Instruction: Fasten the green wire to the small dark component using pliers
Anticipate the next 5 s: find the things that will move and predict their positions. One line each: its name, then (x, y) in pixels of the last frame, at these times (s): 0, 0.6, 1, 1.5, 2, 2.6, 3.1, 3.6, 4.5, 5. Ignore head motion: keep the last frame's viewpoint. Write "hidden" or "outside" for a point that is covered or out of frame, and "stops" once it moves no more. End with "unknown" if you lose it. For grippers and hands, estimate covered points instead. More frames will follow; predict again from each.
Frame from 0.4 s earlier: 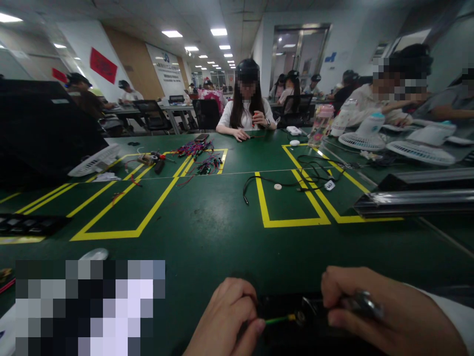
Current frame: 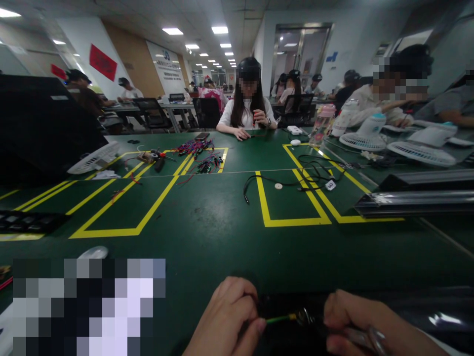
silver metal pliers: (353, 313) (351, 325) (347, 316) (350, 320) (353, 325) (351, 315) (354, 321) (356, 328) (360, 326) (357, 331)

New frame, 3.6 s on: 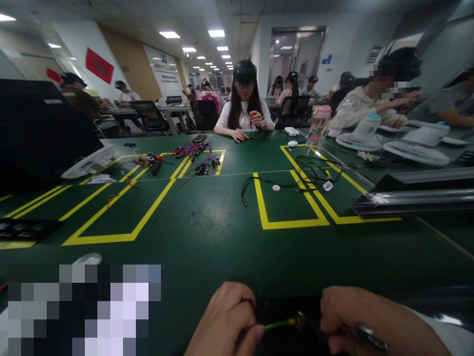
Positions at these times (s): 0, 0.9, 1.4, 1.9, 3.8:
silver metal pliers: (355, 332) (359, 330) (356, 335) (353, 340) (354, 342)

